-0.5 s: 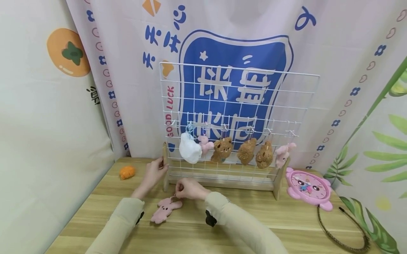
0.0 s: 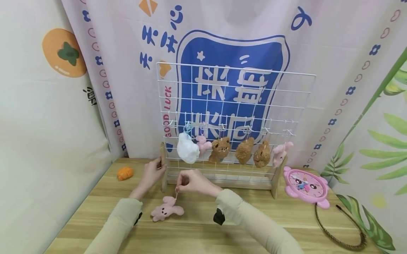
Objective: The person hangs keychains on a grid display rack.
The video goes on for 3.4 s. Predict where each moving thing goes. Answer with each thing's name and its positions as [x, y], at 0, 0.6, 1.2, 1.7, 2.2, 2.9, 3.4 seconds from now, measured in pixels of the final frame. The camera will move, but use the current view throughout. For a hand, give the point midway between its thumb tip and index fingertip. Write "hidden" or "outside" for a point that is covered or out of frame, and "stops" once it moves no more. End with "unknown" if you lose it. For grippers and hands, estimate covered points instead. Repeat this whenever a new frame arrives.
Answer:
pink plush bunny keychain: [165, 210] [176, 188] [170, 153] [173, 147] stops
right hand: [173, 188] [173, 162] [164, 126] [166, 120] [163, 120] [168, 120] [185, 125]

